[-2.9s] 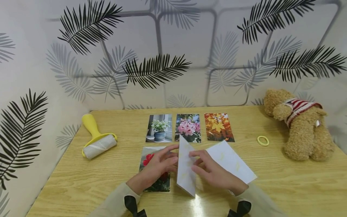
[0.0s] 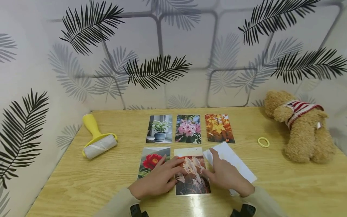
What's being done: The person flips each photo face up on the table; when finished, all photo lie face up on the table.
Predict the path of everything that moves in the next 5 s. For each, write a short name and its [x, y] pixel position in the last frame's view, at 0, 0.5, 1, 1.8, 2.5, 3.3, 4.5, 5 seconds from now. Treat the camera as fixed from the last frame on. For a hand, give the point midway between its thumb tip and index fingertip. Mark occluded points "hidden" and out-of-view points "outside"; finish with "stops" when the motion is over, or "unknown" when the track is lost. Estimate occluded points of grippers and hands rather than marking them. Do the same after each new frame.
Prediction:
photo of an off-road car in a red desert: [229, 167] [229, 167] [230, 166] [231, 170] [232, 171] [233, 164] [232, 165] [240, 161]
left hand: [182, 171] [196, 170] [217, 169] [218, 171] [217, 172] [212, 150] [226, 153] [234, 168]
right hand: [204, 156] [223, 156] [230, 159] [236, 155] [235, 150] [235, 156] [227, 148] [239, 144]

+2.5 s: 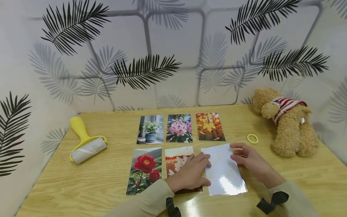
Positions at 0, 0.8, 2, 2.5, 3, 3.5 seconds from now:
photo of an off-road car in a red desert: [223, 169] [223, 162] [222, 163] [229, 159] [232, 171] [224, 168]
left hand: [209, 170] [203, 149] [216, 151] [224, 166] [221, 180] [213, 180]
right hand: [226, 148] [226, 154] [217, 147] [229, 142] [233, 160] [224, 159]

